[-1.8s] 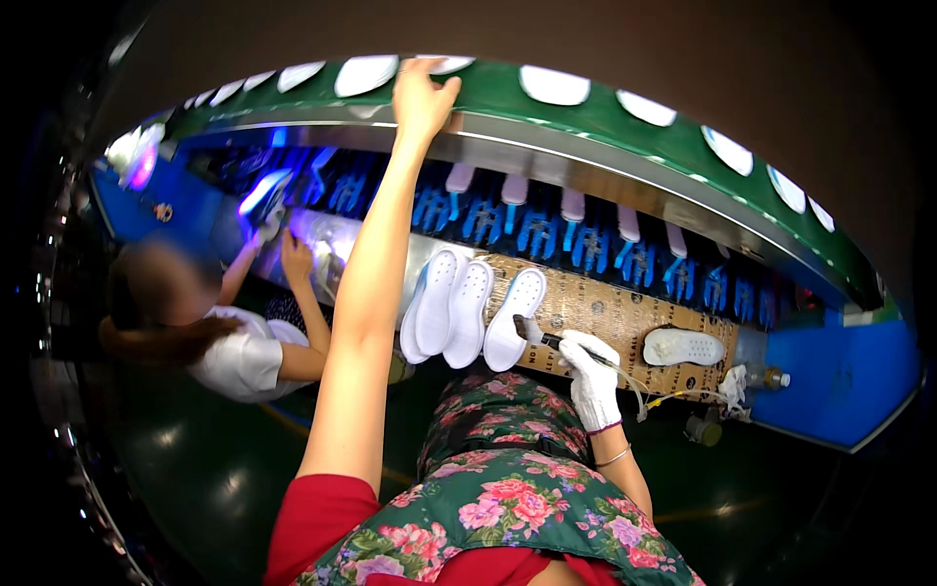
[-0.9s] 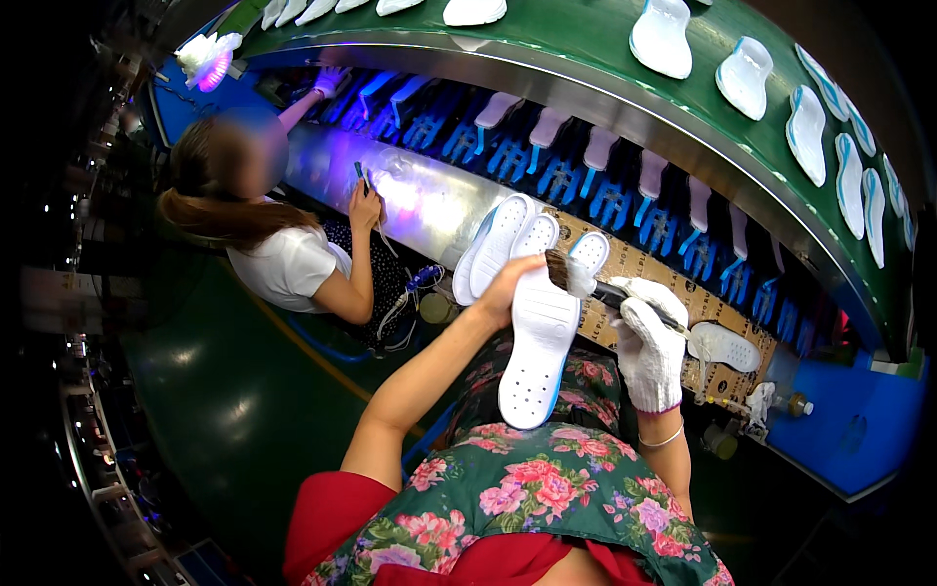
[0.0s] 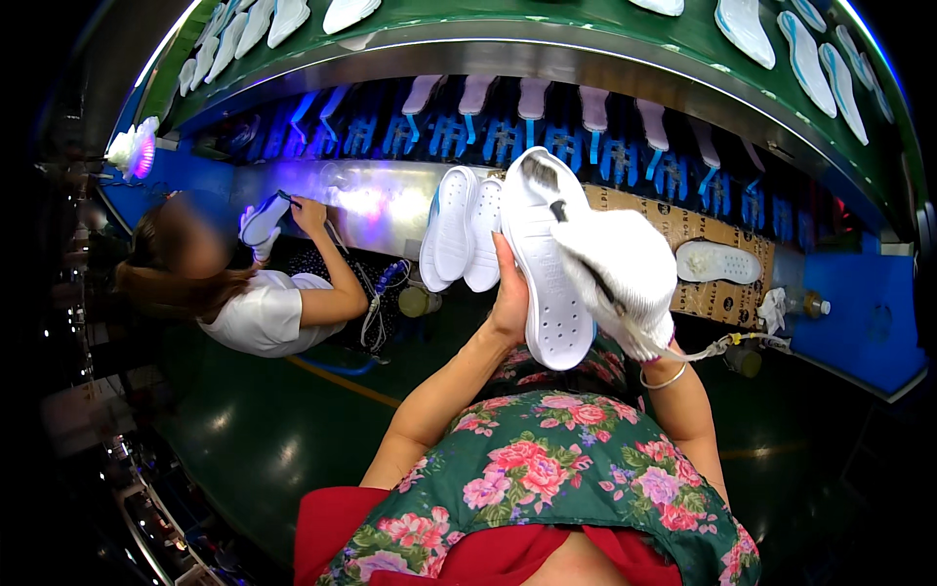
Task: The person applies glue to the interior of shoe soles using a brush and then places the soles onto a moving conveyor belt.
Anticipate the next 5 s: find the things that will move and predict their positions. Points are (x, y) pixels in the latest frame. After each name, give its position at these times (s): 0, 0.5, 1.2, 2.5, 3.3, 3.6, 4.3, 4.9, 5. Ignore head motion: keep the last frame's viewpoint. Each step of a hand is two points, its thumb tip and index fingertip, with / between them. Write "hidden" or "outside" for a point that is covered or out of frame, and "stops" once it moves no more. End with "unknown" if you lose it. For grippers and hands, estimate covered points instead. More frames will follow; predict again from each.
glue brush with black handle: (559, 211) (523, 257) (499, 275) (506, 280) (579, 226) (572, 232) (548, 232) (533, 207) (545, 205)
white shoe sole with blue trim: (549, 259) (525, 248) (471, 191) (522, 173) (532, 214) (552, 231) (527, 213) (549, 227) (547, 223)
left hand: (493, 229)/(569, 214) (464, 225)/(535, 204) (408, 196)/(521, 191) (466, 130)/(559, 151) (506, 170)/(562, 184) (540, 222)/(564, 218) (470, 215)/(549, 193) (507, 230)/(572, 220) (501, 226)/(565, 214)
right hand: (574, 252)/(566, 238) (550, 288)/(549, 271) (528, 297)/(519, 283) (519, 313)/(509, 301) (600, 234)/(599, 221) (591, 248)/(593, 232) (566, 258)/(573, 239) (557, 253)/(558, 225) (564, 233)/(572, 214)

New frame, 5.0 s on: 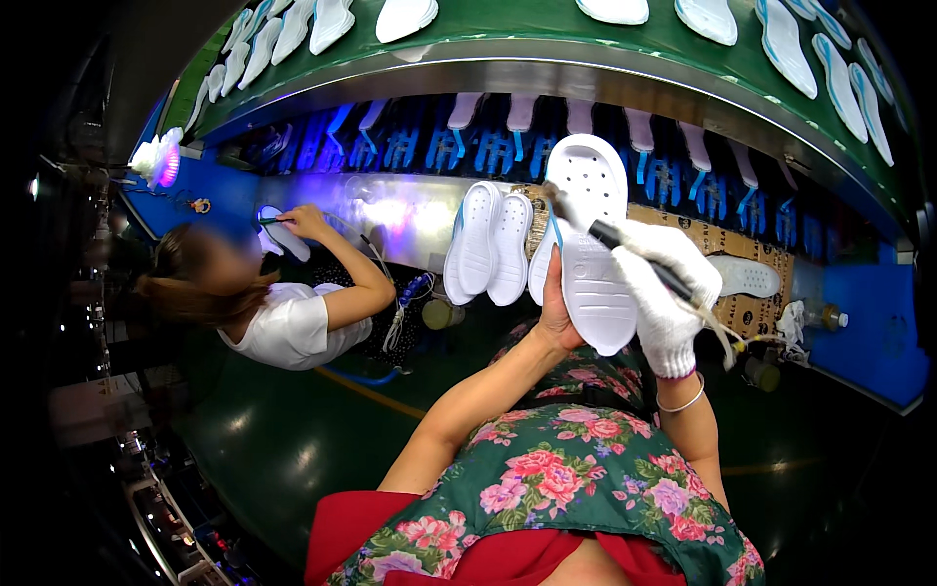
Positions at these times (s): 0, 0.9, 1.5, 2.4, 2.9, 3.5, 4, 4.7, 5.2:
glue brush with black handle: (600, 231) (565, 241) (570, 265) (581, 286) (577, 282) (621, 234) (644, 262) (607, 258) (591, 249)
white shoe sole with blue trim: (591, 243) (552, 179) (543, 176) (603, 190) (623, 195) (592, 199) (525, 191) hidden hidden
left hand: (549, 246)/(608, 235) (508, 198)/(595, 180) (490, 188)/(591, 187) (513, 171)/(601, 177) (529, 169)/(606, 181) (539, 183)/(599, 181) (461, 231)/(551, 180) (539, 17)/(579, 21) (404, 77)/(383, 59)
right hand: (617, 257)/(625, 240) (580, 279)/(578, 261) (582, 301)/(578, 284) (598, 319)/(597, 302) (591, 321)/(592, 304) (640, 254)/(639, 238) (661, 281)/(661, 263) (623, 269)/(627, 256) (610, 256)/(612, 242)

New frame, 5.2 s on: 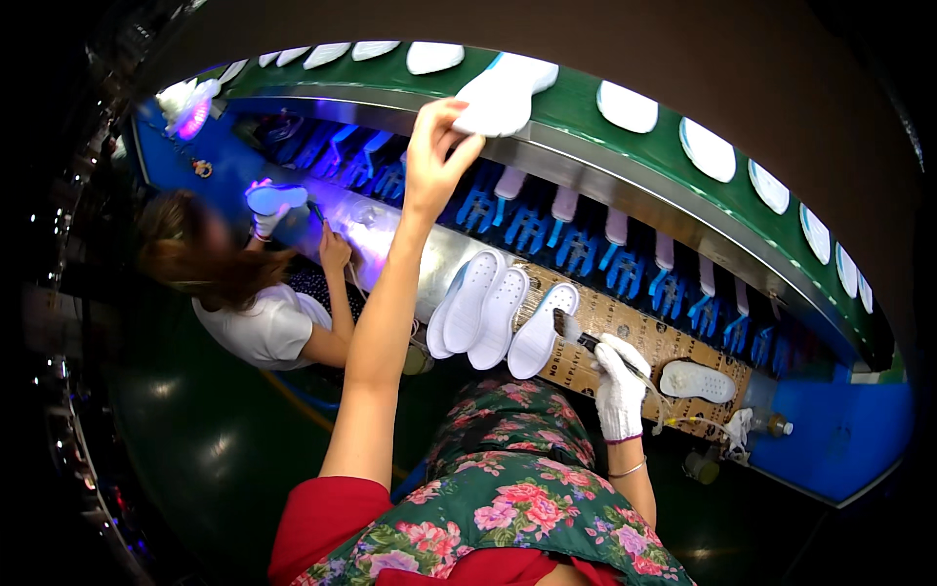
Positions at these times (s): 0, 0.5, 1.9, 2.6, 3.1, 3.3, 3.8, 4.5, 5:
glue brush with black handle: (586, 340) (604, 341) (582, 344) (547, 362) (530, 364) (541, 361) (515, 378) (529, 397) (573, 352)
white shoe sole with blue trim: (502, 94) (470, 355) (546, 365) (531, 332) (524, 296) (514, 290) (531, 285) (545, 306) (555, 338)
left hand: (478, 140)/(464, 113) (433, 263)/(459, 259) (491, 322)/(572, 326) (467, 294)/(551, 290) (450, 272)/(552, 300) (446, 262)/(541, 279) (461, 240)/(555, 263) (525, 251)/(574, 295) (539, 332)/(559, 332)
right hand: (602, 350)/(605, 338) (627, 351)/(627, 334) (589, 376)/(598, 356) (559, 392)/(562, 377) (533, 401)/(529, 386) (545, 394)/(549, 381) (519, 413)/(512, 401) (546, 413)/(546, 401) (586, 369)/(590, 356)

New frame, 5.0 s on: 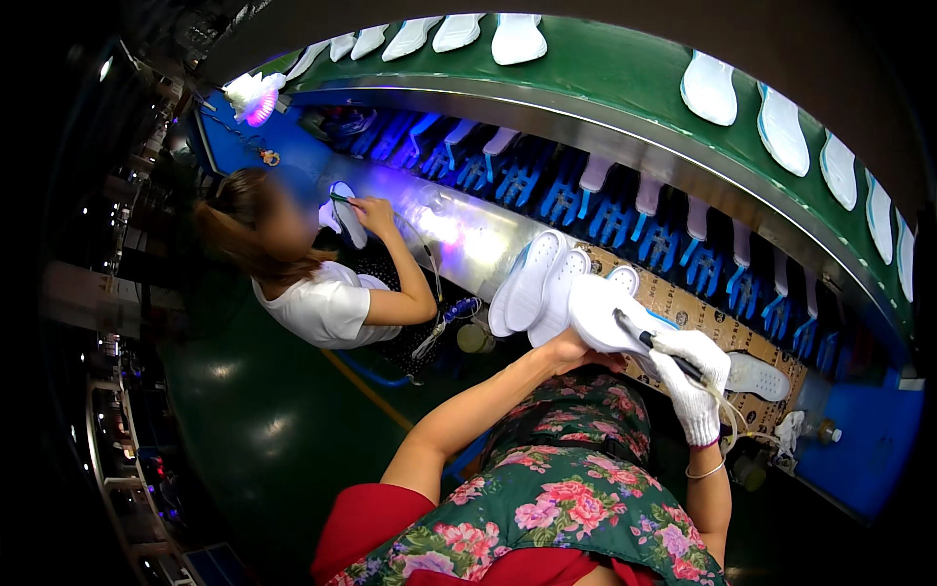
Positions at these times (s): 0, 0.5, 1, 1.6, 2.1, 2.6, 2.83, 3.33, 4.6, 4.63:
glue brush with black handle: (647, 338) (641, 336) (669, 301) (649, 315) (630, 320) (611, 346) (602, 360) (625, 349) (592, 382) (592, 381)
white shoe sole with blue trim: (630, 325) (614, 306) (633, 326) (623, 296) (611, 260) (605, 259) (600, 258) (620, 253) (674, 305) (671, 301)
left hand: (614, 319)/(633, 321) (575, 307)/(629, 289) (591, 320)/(645, 321) (587, 290)/(644, 286) (573, 265)/(649, 269) (561, 256)/(647, 271) (560, 250)/(646, 270) (565, 248)/(647, 261) (605, 264)/(669, 292) (601, 262)/(666, 290)
right hand: (658, 356)/(663, 343) (647, 364)/(655, 350) (658, 349)/(666, 326) (657, 345)/(667, 328) (629, 355)/(635, 339) (622, 375)/(627, 361) (612, 383)/(616, 369) (624, 384)/(628, 373) (601, 412)/(603, 399) (604, 407)/(607, 393)

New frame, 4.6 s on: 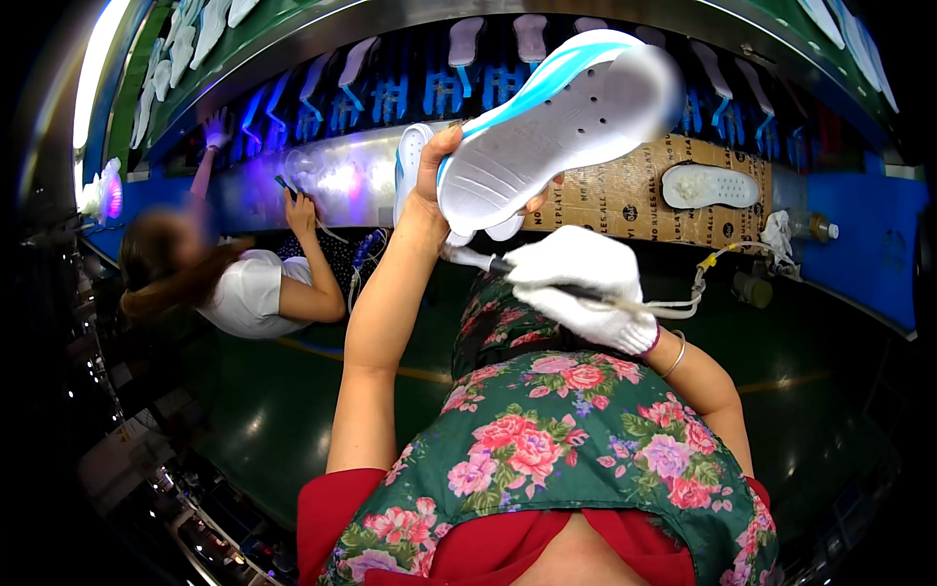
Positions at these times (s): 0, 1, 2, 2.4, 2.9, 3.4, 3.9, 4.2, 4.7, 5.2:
glue brush with black handle: (499, 265) (598, 186) (560, 187) (548, 177) (541, 160) (534, 142) (461, 190) (467, 198) (464, 119) (476, 133)
white shoe sole with blue trim: (553, 133) (414, 145) hidden hidden hidden hidden hidden hidden hidden hidden
white shoe sole with blue trim: (243, 9) (243, 9) hidden hidden (217, 56) (248, 138) (462, 260) (469, 231) (465, 193) (467, 202)
left hand: (439, 129)/(546, 125) (344, 222)/(443, 124) outside outside (220, 54)/(216, 51) (208, 188)/(195, 187) (432, 196)/(464, 189) (417, 213)/(511, 213) (401, 189)/(498, 151) (414, 191)/(512, 170)
right hand: (530, 288)/(523, 272) (619, 201)/(617, 183) (573, 195)/(575, 182) (566, 183)/(567, 170) (563, 160)/(562, 147) (553, 131)/(543, 129) (487, 190)/(482, 168) (490, 214)/(493, 190) (492, 172)/(479, 141) (494, 175)/(486, 151)

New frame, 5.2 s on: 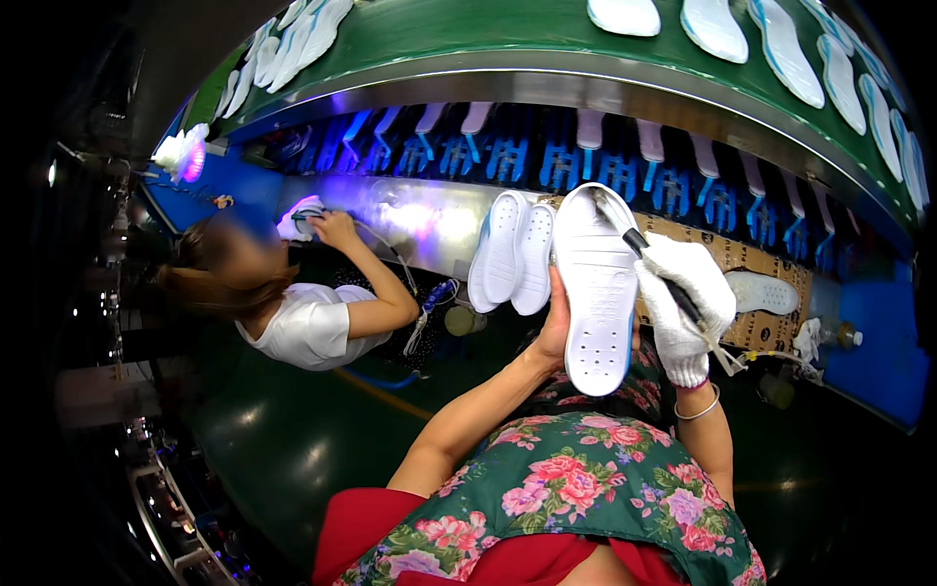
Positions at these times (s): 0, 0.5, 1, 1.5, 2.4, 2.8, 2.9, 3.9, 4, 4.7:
glue brush with black handle: (634, 239) (568, 266) (576, 271) (541, 318) (560, 305) (555, 320) (565, 327) (607, 269) (609, 266) (577, 247)
white shoe sole with blue trim: (597, 289) (572, 262) (533, 236) (514, 226) (578, 223) (589, 249) (577, 241) (569, 245) stops
left hand: (541, 264)/(627, 265) (521, 241)/(584, 223) (479, 228)/(580, 227) (462, 219)/(557, 219) (528, 182)/(600, 205) (564, 205)/(588, 223) (548, 201)/(576, 220) (515, 249)/(579, 229) (519, 246)/(580, 223) (540, 254)/(597, 244)
right hand: (638, 276)/(643, 258) (593, 302)/(587, 287) (586, 318)/(579, 301) (565, 342)/(556, 329) (573, 341)/(565, 328) (570, 345)/(561, 334) (582, 343)/(577, 326) (614, 299)/(622, 278) (619, 297)/(626, 279) (593, 282)/(597, 256)

